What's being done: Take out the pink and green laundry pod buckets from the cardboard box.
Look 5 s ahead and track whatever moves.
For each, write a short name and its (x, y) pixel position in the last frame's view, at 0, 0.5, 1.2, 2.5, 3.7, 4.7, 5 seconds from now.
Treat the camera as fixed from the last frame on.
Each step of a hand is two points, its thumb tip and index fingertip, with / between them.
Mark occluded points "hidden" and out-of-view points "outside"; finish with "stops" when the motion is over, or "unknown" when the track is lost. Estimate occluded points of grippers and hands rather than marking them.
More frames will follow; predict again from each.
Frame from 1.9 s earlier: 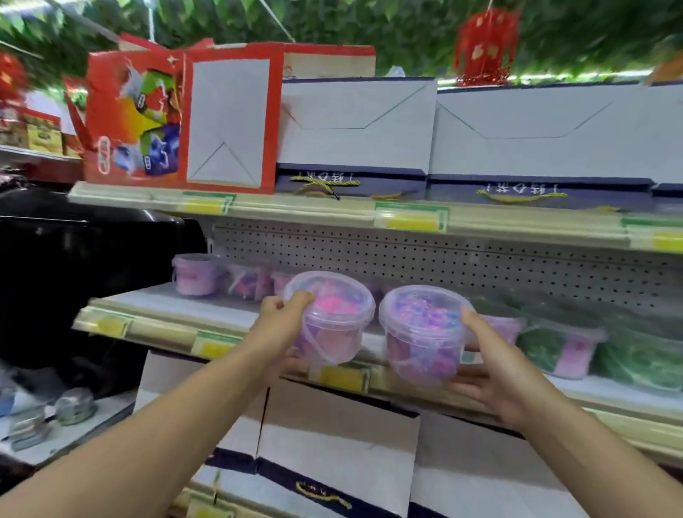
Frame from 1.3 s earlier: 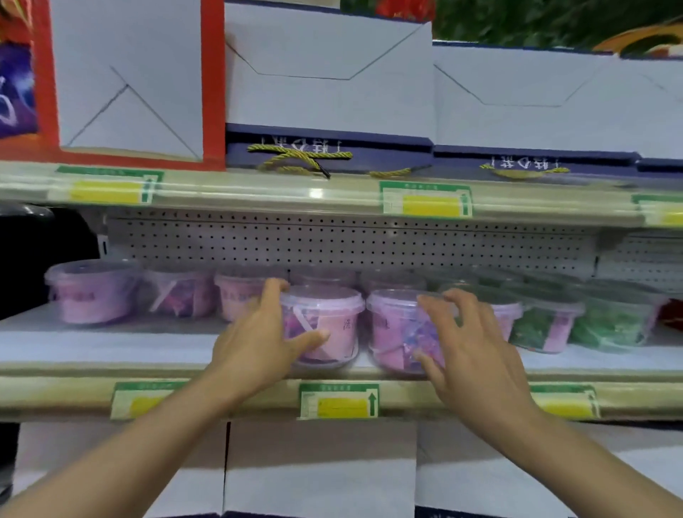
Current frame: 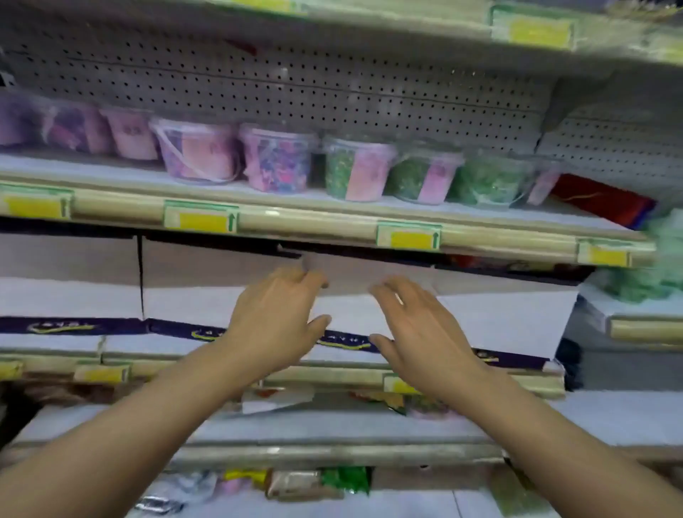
left hand: (336, 302)/(334, 264) outside/(379, 497) outside outside outside outside outside
right hand: (376, 349)/(380, 301) outside/(440, 485) outside outside outside outside outside

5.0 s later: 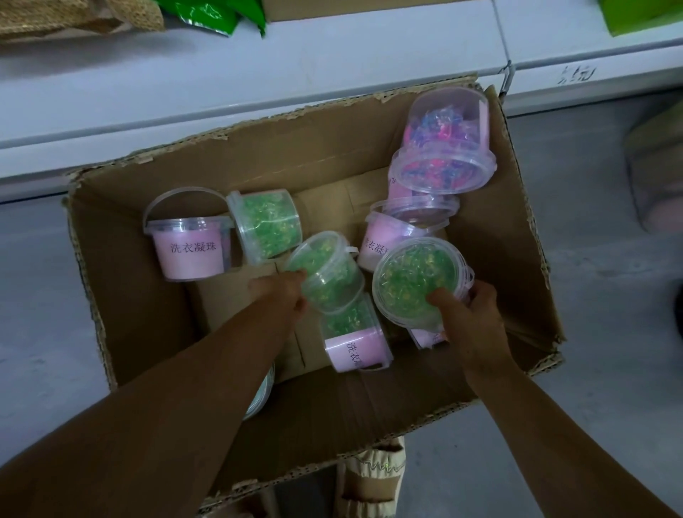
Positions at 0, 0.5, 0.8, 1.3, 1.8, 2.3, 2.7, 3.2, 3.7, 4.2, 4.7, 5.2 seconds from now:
green laundry pod bucket: (326, 271) (310, 275) (298, 262) hidden hidden hidden hidden hidden hidden hidden hidden hidden
green laundry pod bucket: (420, 282) (420, 284) (444, 272) hidden hidden hidden hidden hidden hidden hidden hidden hidden
left hand: (306, 271)/(303, 275) (298, 283)/(294, 282) (268, 275)/(253, 259) unknown
right hand: (422, 290)/(456, 278) (425, 294)/(460, 282) (462, 272)/(469, 272) unknown

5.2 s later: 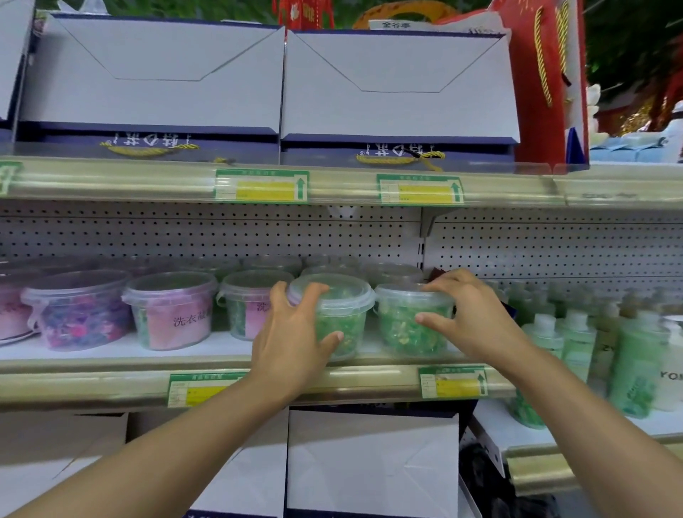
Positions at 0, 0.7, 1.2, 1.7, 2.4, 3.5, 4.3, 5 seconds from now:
green laundry pod bucket: (413, 317) (401, 305) (394, 315) stops
left hand: (342, 329)/(328, 284) (347, 310)/(332, 291) (334, 343)/(325, 290) outside/(265, 509) outside outside outside outside
right hand: (410, 313)/(419, 281) (410, 301)/(417, 277) (391, 354)/(403, 290) outside/(312, 512) outside outside outside outside

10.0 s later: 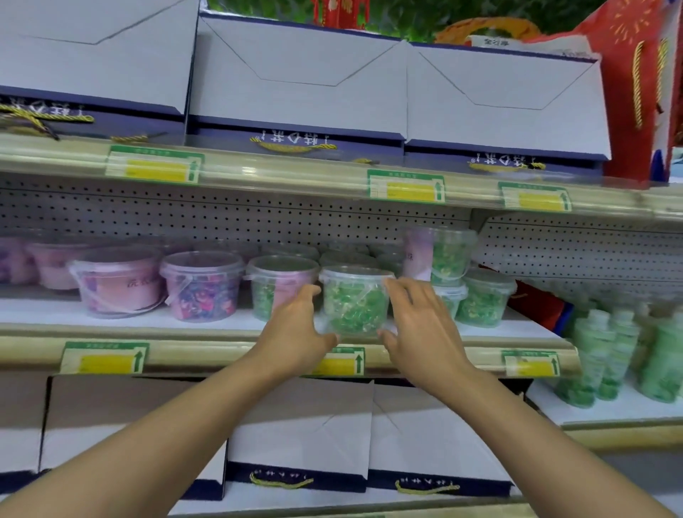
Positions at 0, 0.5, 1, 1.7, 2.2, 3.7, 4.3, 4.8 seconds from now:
left hand: (340, 332)/(324, 285) (351, 506)/(355, 450) outside outside outside outside outside outside
right hand: (379, 327)/(383, 275) outside/(389, 454) outside outside outside outside outside outside

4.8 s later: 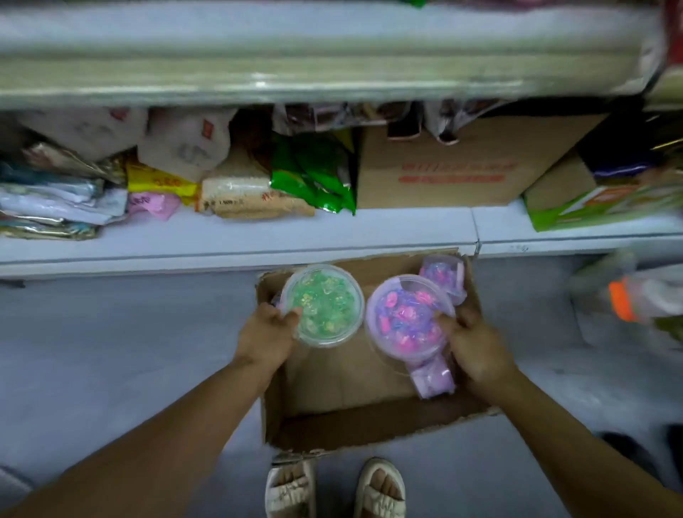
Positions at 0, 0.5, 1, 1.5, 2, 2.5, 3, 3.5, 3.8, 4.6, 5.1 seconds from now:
pink and blue laundry pod bucket: (410, 317) outside hidden hidden hidden hidden hidden hidden hidden hidden hidden

